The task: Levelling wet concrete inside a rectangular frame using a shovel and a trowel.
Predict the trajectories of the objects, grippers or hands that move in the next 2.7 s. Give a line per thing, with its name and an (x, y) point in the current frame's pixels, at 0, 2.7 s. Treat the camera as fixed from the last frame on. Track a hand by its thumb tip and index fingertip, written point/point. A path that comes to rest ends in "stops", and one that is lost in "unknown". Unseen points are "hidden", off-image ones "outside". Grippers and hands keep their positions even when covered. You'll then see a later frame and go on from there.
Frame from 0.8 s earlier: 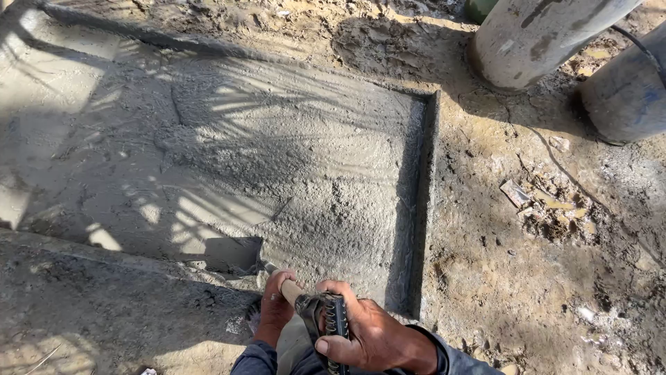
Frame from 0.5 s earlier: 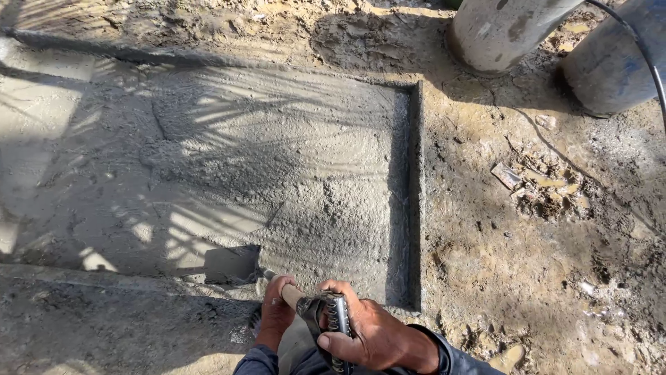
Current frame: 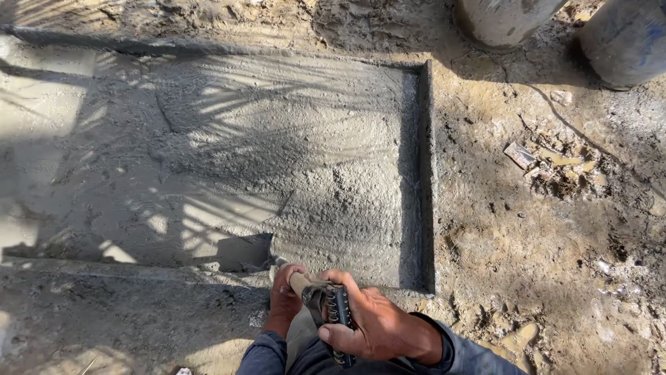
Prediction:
shovel with wooden shaft and black grip: (298, 282) (306, 303)
left hand: (309, 279)/(301, 271) (276, 310)/(283, 295)
right hand: (324, 332)/(320, 277) (340, 374)/(374, 327)

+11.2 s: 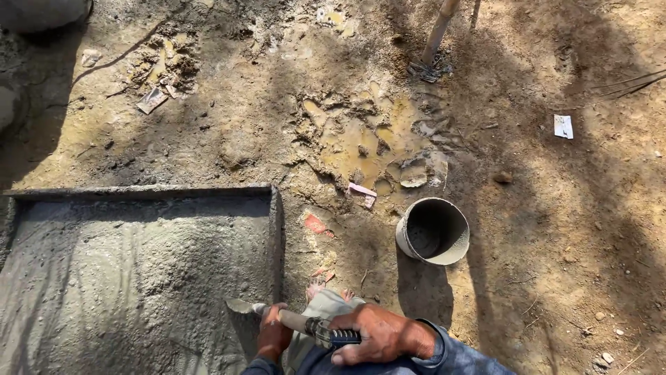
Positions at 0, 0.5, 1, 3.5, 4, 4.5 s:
right hand: (339, 362)/(331, 340) (338, 361)/(332, 339) (337, 366)/(331, 339) (352, 316)/(338, 298) (342, 350)/(332, 339) (337, 345)/(321, 334)

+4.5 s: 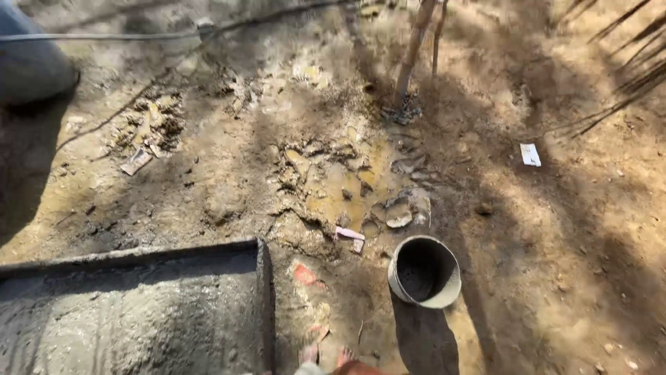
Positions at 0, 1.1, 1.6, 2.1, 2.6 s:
left hand: (284, 367)/(275, 349) (280, 359)/(262, 340) (281, 354)/(266, 338) (272, 344)/(273, 338) (276, 346)/(273, 335)
right hand: (327, 374)/(312, 363) outside outside/(277, 373) (283, 374)/(277, 370) outside/(274, 364)

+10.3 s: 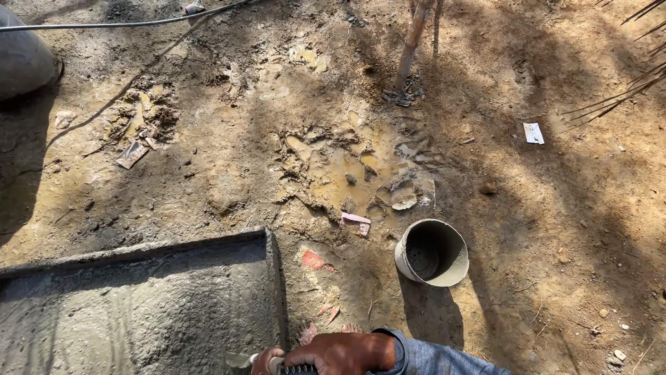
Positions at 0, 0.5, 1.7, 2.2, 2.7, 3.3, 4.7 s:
shovel with wooden shaft and black grip: (275, 365) outside outside outside outside outside outside
right hand: outside/(286, 371) outside outside outside outside outside outside

